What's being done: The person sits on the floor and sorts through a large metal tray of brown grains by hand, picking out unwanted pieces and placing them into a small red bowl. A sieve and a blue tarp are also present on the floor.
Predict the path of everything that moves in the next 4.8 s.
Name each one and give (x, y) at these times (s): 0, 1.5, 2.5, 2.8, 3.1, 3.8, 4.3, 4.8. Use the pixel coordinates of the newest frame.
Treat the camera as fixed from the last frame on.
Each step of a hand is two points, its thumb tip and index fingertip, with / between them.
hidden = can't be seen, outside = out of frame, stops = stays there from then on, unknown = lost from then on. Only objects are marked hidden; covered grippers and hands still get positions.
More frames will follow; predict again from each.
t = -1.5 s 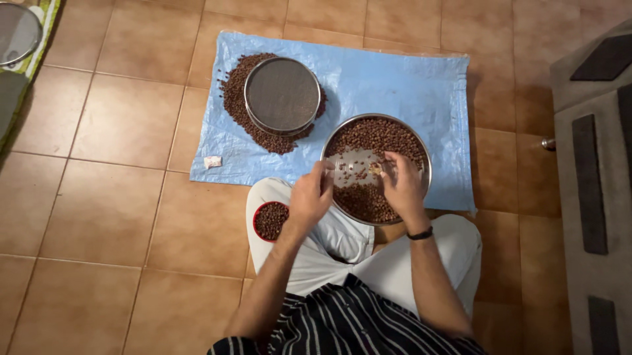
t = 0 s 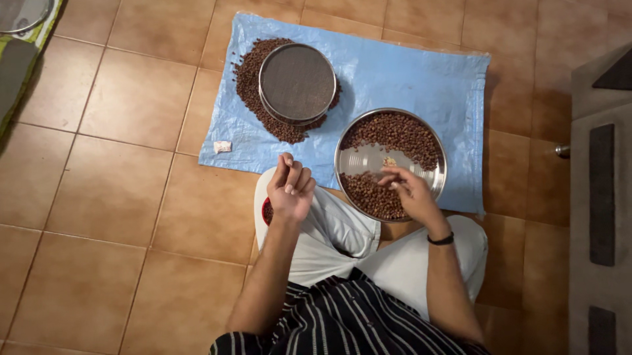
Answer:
brown grains: (387, 170) (390, 167) (383, 158) stops
left hand: (279, 157)/(288, 164) (246, 180)/(263, 184) (316, 166)/(315, 161) (339, 150)/(340, 139) (340, 153)/(344, 150) (346, 154)/(349, 150) (321, 139)/(322, 138) (342, 143)/(340, 136)
right hand: (395, 183)/(383, 169) (400, 174)/(395, 161) (362, 149)/(354, 135) (372, 153)/(356, 145) (405, 161)/(398, 152) (364, 147)/(359, 139) (376, 140)/(373, 138) (350, 136)/(350, 130)

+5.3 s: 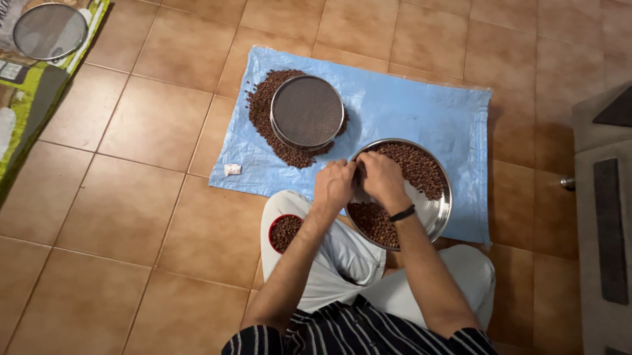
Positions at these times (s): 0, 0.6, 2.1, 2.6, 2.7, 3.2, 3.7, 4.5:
left hand: (349, 175)/(352, 169) (348, 169)/(353, 164) (355, 163)/(357, 162) (351, 173)/(357, 168) (356, 175)/(362, 171) (366, 173)/(370, 168) (371, 163)/(371, 163) (354, 156)/(352, 162)
right hand: (361, 167)/(359, 162) (392, 166)/(388, 164) (405, 167)/(400, 168) (384, 182)/(382, 175) (396, 180)/(390, 169) (398, 176)/(394, 170) (392, 174)/(392, 168) (401, 180)/(398, 174)

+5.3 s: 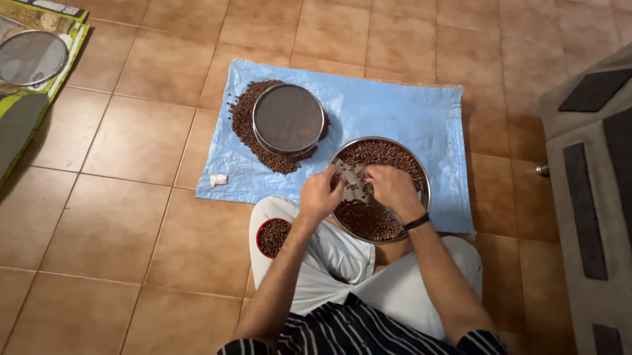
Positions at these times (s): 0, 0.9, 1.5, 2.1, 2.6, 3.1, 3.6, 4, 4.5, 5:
left hand: (343, 177)/(338, 175) (359, 214)/(370, 237) (323, 187)/(323, 179) (339, 189)/(347, 185) (341, 189)/(348, 183) (347, 184)/(351, 179) (335, 173)/(335, 174) (271, 217)/(270, 220) (271, 220)/(281, 218) (267, 221)/(275, 222)
right hand: (367, 178)/(369, 174) (368, 229)/(362, 220) (386, 194)/(381, 178) (377, 197)/(375, 180) (374, 196)/(372, 180) (376, 194)/(371, 176) (371, 196)/(371, 176) (367, 194)/(365, 175) (346, 193)/(340, 172) (355, 189)/(343, 173)

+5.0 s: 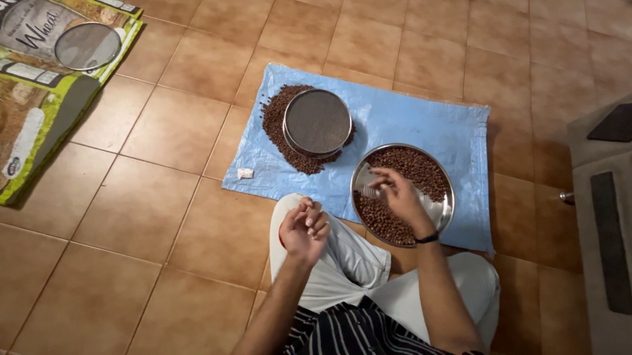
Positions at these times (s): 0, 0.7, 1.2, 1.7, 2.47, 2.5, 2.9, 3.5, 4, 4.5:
left hand: (299, 207)/(307, 208) (297, 201)/(307, 206) (314, 200)/(323, 205) (367, 188)/(361, 185) (378, 186)/(385, 181) (377, 185)/(384, 181) (373, 188)/(381, 183) (382, 188)/(385, 184) (409, 188)/(411, 186) (412, 188)/(414, 187)
right hand: (382, 188)/(371, 172) (392, 198)/(382, 180) (371, 193)/(365, 168) (392, 181)/(389, 163) (417, 200)/(412, 184) (418, 201)/(413, 185) (411, 205)/(411, 197) (430, 193)/(428, 191) (444, 197)/(444, 185) (450, 208)/(444, 196)

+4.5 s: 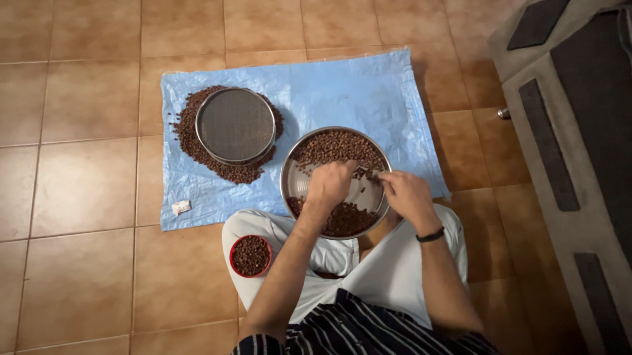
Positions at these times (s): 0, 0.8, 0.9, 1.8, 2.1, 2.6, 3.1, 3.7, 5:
left hand: (346, 172)/(349, 169) (332, 163)/(336, 172) (353, 165)/(355, 173) (362, 180)/(361, 178) (342, 163)/(347, 173) (359, 175)/(361, 172) (364, 169)/(363, 168) (348, 170)/(353, 169) (346, 223)/(364, 228)
right hand: (387, 182)/(379, 171) (387, 185)/(385, 180) (389, 184)/(386, 179) (378, 177)/(374, 170) (383, 178)/(375, 171) (383, 179)/(381, 172) (388, 176)/(389, 171) (383, 180)/(379, 175) (351, 242)/(340, 233)

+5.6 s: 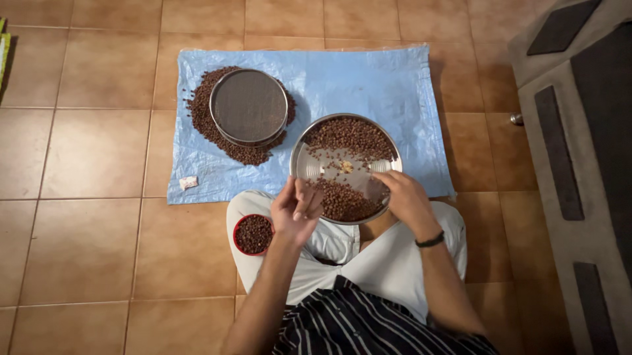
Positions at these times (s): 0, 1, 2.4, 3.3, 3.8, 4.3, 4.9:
left hand: (288, 178)/(297, 197) (267, 188)/(279, 197) (357, 182)/(372, 213) (264, 190)/(276, 196) (256, 197)/(266, 205) (254, 197)/(266, 205) (234, 202)/(249, 208)
right hand: (395, 187)/(375, 173) (395, 195)/(376, 185) (382, 197)/(379, 191) (381, 187)/(372, 182) (344, 192)/(333, 172) (323, 194)/(312, 172) (327, 199)/(314, 181)

